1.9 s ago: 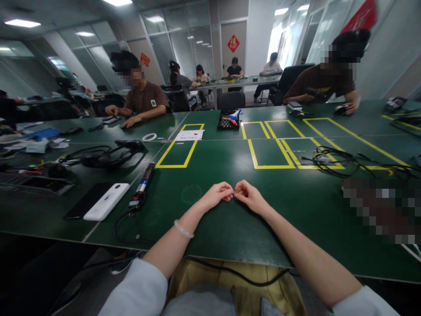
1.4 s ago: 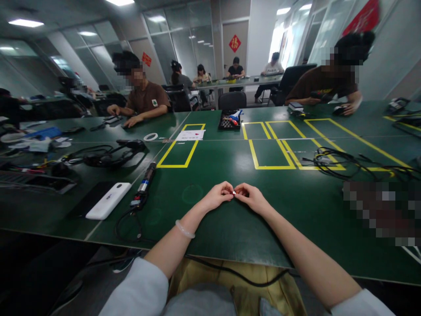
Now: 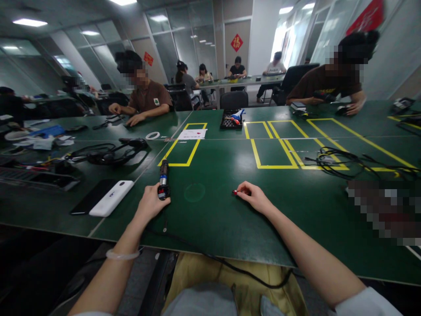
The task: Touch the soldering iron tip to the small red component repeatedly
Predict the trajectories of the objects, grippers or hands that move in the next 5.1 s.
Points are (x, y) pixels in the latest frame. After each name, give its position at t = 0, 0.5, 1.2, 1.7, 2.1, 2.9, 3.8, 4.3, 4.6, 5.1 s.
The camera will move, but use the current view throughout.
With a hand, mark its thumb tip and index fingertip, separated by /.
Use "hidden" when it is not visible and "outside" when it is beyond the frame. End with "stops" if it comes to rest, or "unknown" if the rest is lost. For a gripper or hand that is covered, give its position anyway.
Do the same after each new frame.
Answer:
black corded soldering tool with blue label: (163, 179) (230, 176) (236, 174) (217, 175) (168, 177) (146, 180) (140, 183) stops
left hand: (169, 198)/(162, 185) (231, 199)/(228, 180) (241, 192)/(234, 176) (217, 194)/(212, 177) (169, 192)/(163, 180) (143, 197)/(136, 185) (233, 182)/(235, 179) (242, 188)/(239, 188) stops

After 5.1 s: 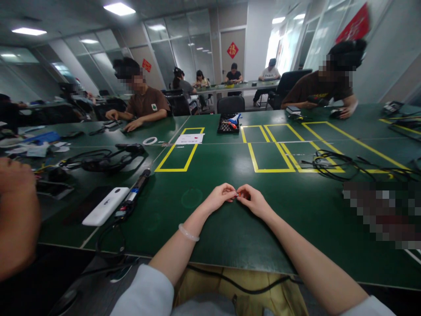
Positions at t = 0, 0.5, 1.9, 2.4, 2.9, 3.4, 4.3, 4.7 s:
black corded soldering tool with blue label: (135, 192) (135, 192) hidden (149, 190) (219, 180) (234, 179) (221, 182) (163, 189)

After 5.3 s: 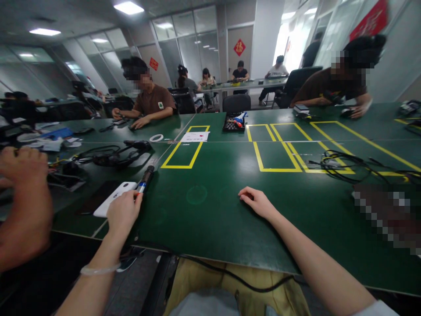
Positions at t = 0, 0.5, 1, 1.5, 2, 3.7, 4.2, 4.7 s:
black corded soldering tool with blue label: (144, 183) (143, 186) (143, 186) (143, 186) (143, 186) (142, 188) (182, 179) (236, 175)
left hand: (144, 195)/(140, 196) (239, 188)/(241, 182) (239, 188)/(238, 188) (240, 191)/(237, 189) (239, 193)/(236, 190) (144, 205)/(137, 194) (186, 198)/(181, 186) (236, 197)/(234, 181)
right hand: (242, 197)/(239, 197) (241, 195)/(239, 193) (238, 193)/(239, 191) (238, 187)/(241, 190) (238, 193)/(238, 189) (238, 195)/(239, 192) (238, 194)/(238, 189) (242, 192)/(241, 191)

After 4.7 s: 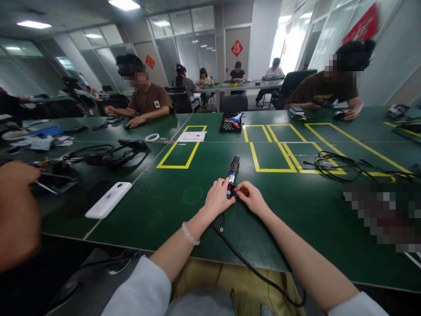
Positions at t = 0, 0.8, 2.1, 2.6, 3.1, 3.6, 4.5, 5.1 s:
black corded soldering tool with blue label: (233, 176) (233, 175) (154, 181) (144, 185) (144, 183) (141, 187) stops
left hand: (233, 197)/(231, 181) (236, 195)/(230, 179) (153, 196)/(146, 186) (145, 198)/(137, 190) (146, 193)/(141, 195) (234, 189)/(236, 181) (236, 195)/(232, 192) (235, 197)/(233, 191)

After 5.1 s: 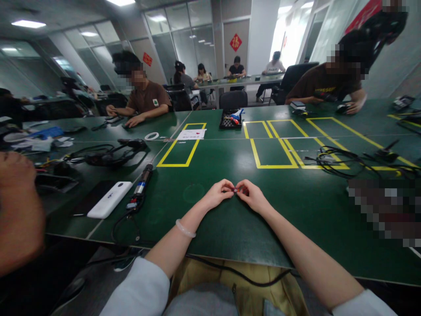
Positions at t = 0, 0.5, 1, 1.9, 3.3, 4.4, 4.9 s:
black corded soldering tool with blue label: (140, 187) (140, 187) (140, 187) (189, 176) (220, 175) (136, 185) (136, 188)
left hand: (235, 195)/(233, 189) (235, 192)/(232, 188) (160, 195)/(155, 183) (194, 194)/(188, 183) (219, 194)/(215, 178) (136, 200)/(131, 201) (231, 186)/(233, 180)

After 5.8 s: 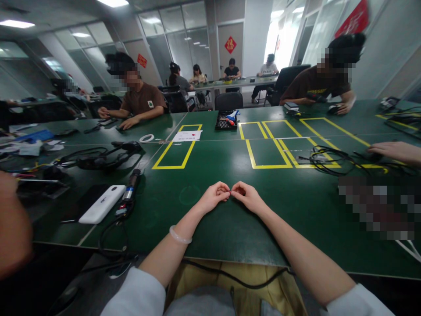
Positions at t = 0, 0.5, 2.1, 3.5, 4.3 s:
black corded soldering tool with blue label: (130, 191) (130, 191) (132, 191) (227, 174) (216, 176)
left hand: (232, 195)/(229, 191) (230, 197)/(227, 192) (139, 209)/(132, 201) (231, 195)/(226, 177) (218, 192)/(210, 178)

